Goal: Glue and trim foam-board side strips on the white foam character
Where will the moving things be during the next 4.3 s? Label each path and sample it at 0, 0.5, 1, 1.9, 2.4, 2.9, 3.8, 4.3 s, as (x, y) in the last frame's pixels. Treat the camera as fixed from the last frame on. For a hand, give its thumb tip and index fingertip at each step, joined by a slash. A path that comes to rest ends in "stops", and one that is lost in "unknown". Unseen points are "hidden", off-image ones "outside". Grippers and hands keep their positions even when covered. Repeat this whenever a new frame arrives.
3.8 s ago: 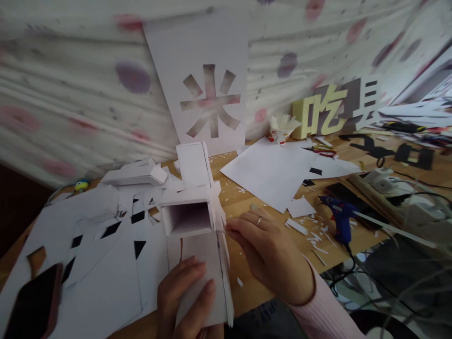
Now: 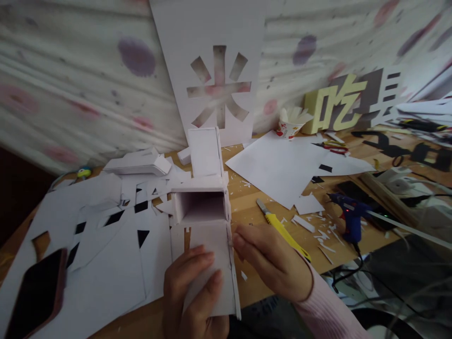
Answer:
white 3D foam character: (208, 217) (207, 218) (207, 213) (206, 201) (205, 194) (211, 193) (206, 189) (207, 188)
yellow utility knife: (282, 232) (282, 232) (282, 232) (279, 224) (273, 235) (260, 256) (246, 253) (245, 245)
small white foam scrap: (232, 243) (231, 248) (336, 231) (273, 231) (270, 245) (264, 277) (248, 274) (241, 263)
right hand: (234, 237)/(247, 261) (234, 255)/(250, 278) (336, 230)/(339, 248) (281, 231)/(285, 234) unknown

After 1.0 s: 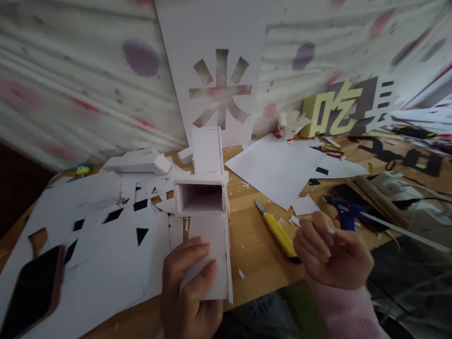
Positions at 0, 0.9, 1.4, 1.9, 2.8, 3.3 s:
white 3D foam character: (207, 210) (207, 199) (206, 192) (212, 191) (207, 187) (208, 186)
yellow utility knife: (278, 232) (276, 224) (270, 233) (258, 251) (245, 249) (244, 242)
small white foam scrap: (330, 229) (270, 231) (268, 243) (262, 271) (247, 268) (240, 258)
right hand: (331, 228)/(333, 245) (278, 230)/(282, 234) unknown

